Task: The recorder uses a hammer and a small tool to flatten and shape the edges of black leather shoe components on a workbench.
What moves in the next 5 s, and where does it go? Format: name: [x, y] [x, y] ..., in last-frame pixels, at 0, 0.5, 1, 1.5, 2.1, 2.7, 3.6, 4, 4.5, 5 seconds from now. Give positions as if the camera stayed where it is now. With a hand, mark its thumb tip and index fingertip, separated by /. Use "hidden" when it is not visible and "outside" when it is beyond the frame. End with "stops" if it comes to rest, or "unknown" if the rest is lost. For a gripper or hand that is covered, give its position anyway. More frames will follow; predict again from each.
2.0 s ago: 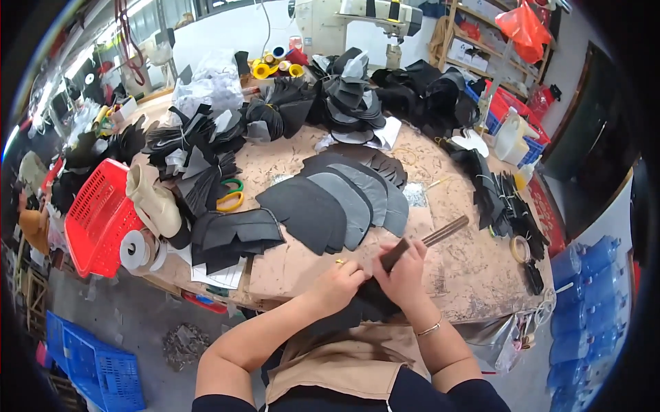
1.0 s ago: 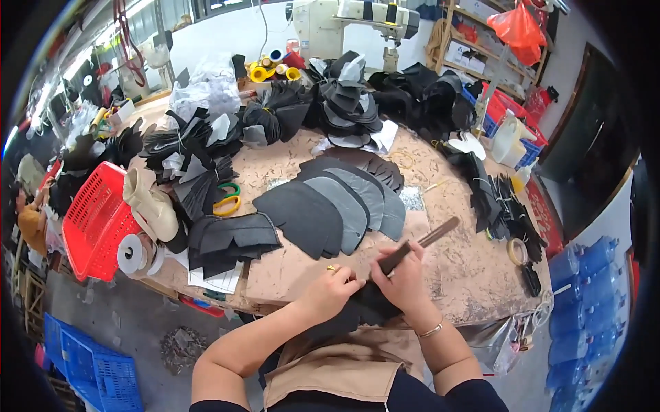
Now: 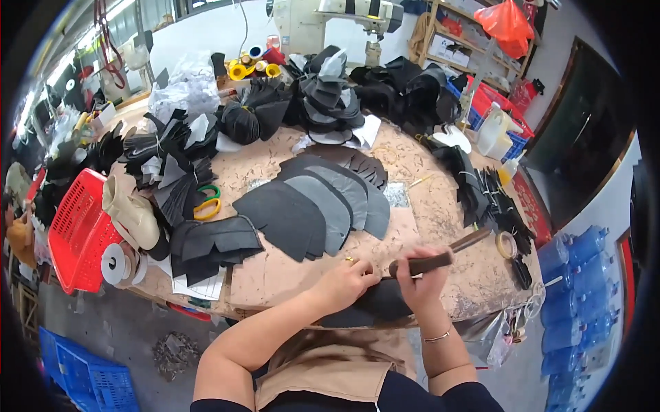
shoemaker's hammer: [433, 259] [416, 250] [413, 247] [414, 255] [398, 253] [402, 260] [386, 254] [382, 256] [382, 255] [375, 258]
left hand: [366, 286]/[375, 280] [359, 285]/[369, 280] [351, 285]/[364, 280] [345, 288]/[355, 283] [343, 291]/[352, 283] [342, 292]/[347, 285] [335, 295]/[343, 286] [330, 295]/[338, 285] [334, 296]/[337, 286] [331, 302]/[336, 293]
right hand: [395, 262]/[404, 254] [382, 259]/[392, 248] [381, 259]/[392, 246] [376, 263]/[385, 260] [365, 265]/[375, 256] [362, 268]/[370, 260] [350, 266]/[359, 255] [347, 270]/[355, 258] [347, 268]/[354, 258] [341, 271]/[346, 261]

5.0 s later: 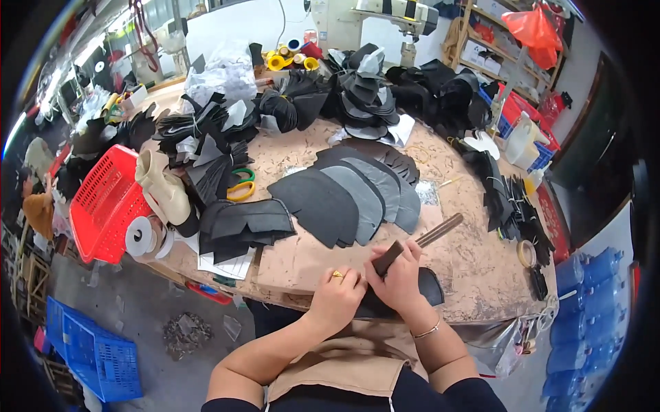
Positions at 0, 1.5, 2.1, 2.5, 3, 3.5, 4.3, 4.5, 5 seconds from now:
shoemaker's hammer: [403, 251] [456, 251] [438, 248] [434, 247] [431, 245] [435, 249] [420, 243] [424, 249] [423, 254]
black leather shoe piece: [382, 299] [413, 303] [410, 303] [410, 303] [406, 302] [401, 304] [394, 308] [388, 308] [385, 309]
left hand: [354, 292]/[361, 284] [381, 280]/[392, 273] [380, 273]/[391, 264] [374, 282]/[388, 272] [368, 285]/[383, 273] [364, 286]/[377, 275] [364, 285]/[372, 275] [365, 290]/[372, 275] [357, 306]/[365, 290]
right hand: [369, 261]/[375, 252] [418, 251]/[432, 241] [405, 255]/[417, 242] [400, 254]/[411, 246] [399, 253]/[411, 240] [399, 256]/[410, 244] [390, 254]/[399, 243] [384, 257]/[393, 246] [385, 261]/[395, 251]

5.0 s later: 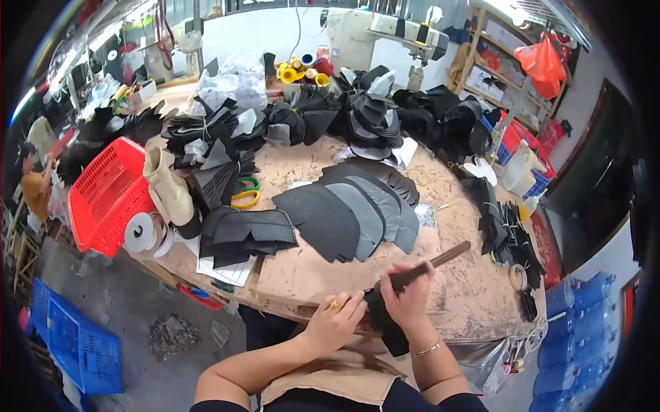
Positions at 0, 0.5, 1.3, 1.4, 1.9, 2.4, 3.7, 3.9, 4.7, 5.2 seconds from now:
shoemaker's hammer: [421, 270] [410, 261] [436, 265] [456, 271] [444, 276] [447, 284] [437, 270] [438, 270] [429, 256] [439, 260]
black leather shoe piece: [385, 319] [390, 325] [394, 323] [372, 303] [263, 217] stops
black leather shoe piece: [320, 220] [320, 220] [320, 220] [320, 220] [320, 220] [334, 220] [362, 320] stops
left hand: [353, 317]/[361, 302] [362, 329]/[374, 315] [375, 313]/[387, 305] [349, 286]/[359, 278] [309, 223]/[324, 208] [342, 204]/[345, 196] [378, 280]/[381, 276] [375, 283]/[381, 277] [374, 289]/[381, 279] [368, 287]/[376, 282]
right hand: [383, 275]/[394, 266] [374, 270]/[385, 261] [406, 268]/[421, 260] [432, 264]/[446, 259] [422, 274]/[434, 268] [421, 283]/[438, 272] [413, 270]/[421, 264] [411, 270]/[420, 264] [401, 260]/[408, 254] [401, 260]/[409, 253]

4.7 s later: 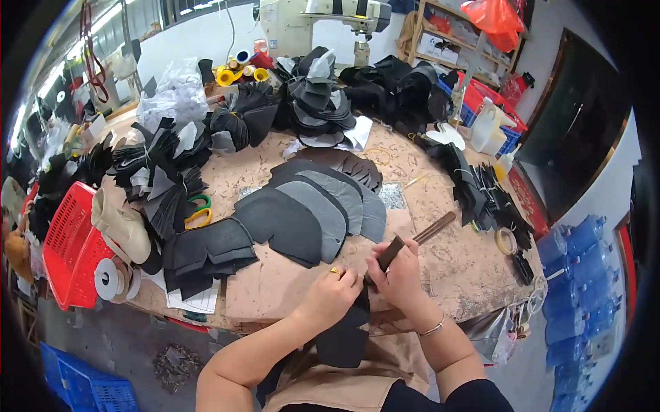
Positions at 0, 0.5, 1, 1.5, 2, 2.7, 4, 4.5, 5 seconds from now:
shoemaker's hammer: [402, 247] [414, 249] [397, 252] [394, 247] [391, 246] [382, 244] [378, 253] [379, 256] [370, 253]
left hand: [351, 290]/[356, 279] [344, 289]/[352, 283] [341, 290]/[348, 281] [338, 294]/[347, 280] [332, 294]/[339, 288] [329, 296]/[338, 290] [327, 299]/[331, 289] [324, 304]/[330, 294] [322, 308]/[328, 294]
right hand: [372, 257]/[378, 250] [372, 257]/[379, 249] [361, 263]/[369, 256] [358, 262]/[365, 254] [357, 260]/[365, 252] [347, 262]/[354, 252] [343, 267]/[351, 259] [340, 269]/[345, 266] [335, 271]/[342, 260]

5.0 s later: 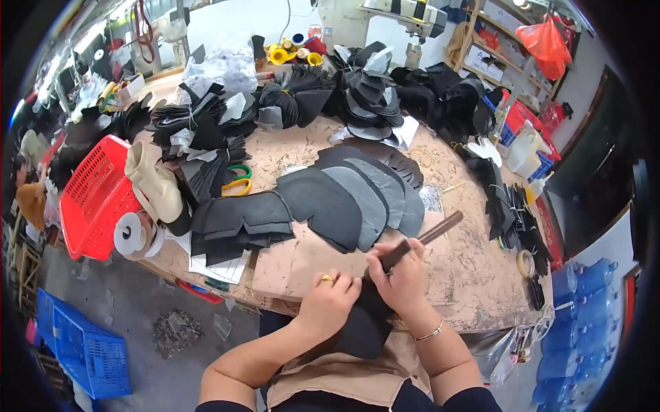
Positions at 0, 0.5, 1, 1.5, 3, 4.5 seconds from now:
shoemaker's hammer: [407, 247] [403, 250] [399, 253] [399, 252] [466, 275] [440, 259]
black leather shoe piece: [363, 323] [363, 324] [363, 324] [362, 325] [377, 300] [381, 304]
left hand: [348, 295]/[356, 282] [350, 293]/[355, 281] [352, 297]/[353, 284] [350, 299]/[352, 289] [375, 277]/[386, 265] [373, 290]/[386, 278]
right hand: [370, 259]/[379, 250] [365, 261]/[371, 254] [360, 264]/[367, 255] [361, 263]/[371, 254] [433, 274]/[450, 264] [403, 270]/[418, 258]

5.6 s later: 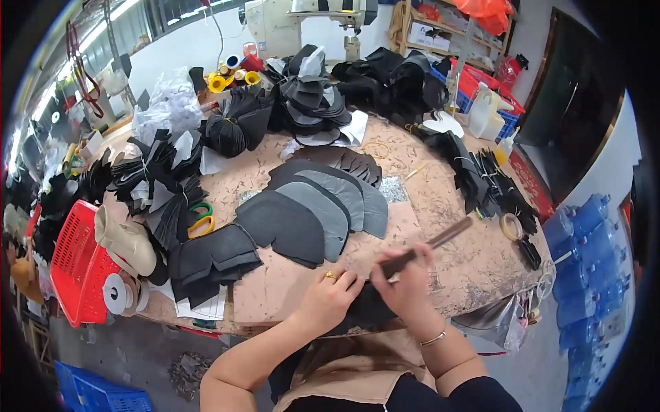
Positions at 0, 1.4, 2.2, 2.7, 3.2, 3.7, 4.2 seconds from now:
shoemaker's hammer: [412, 254] [395, 250] [390, 246] [384, 248] [388, 252] [373, 250] [377, 255]
black leather shoe piece: [362, 311] [353, 313] [350, 312] [346, 313] [347, 314] [340, 316] [338, 315]
left hand: [347, 294]/[360, 279] [338, 295]/[350, 282] [336, 294]/[344, 287] [329, 296]/[338, 287] [331, 295]/[340, 283] [327, 298]/[329, 291] [320, 296]/[325, 292]
right hand: [369, 268]/[380, 254] [364, 264]/[370, 250] [359, 263]/[366, 251] [353, 267]/[360, 252] [351, 266]/[357, 252] [344, 265]/[349, 251] [337, 270]/[342, 256]

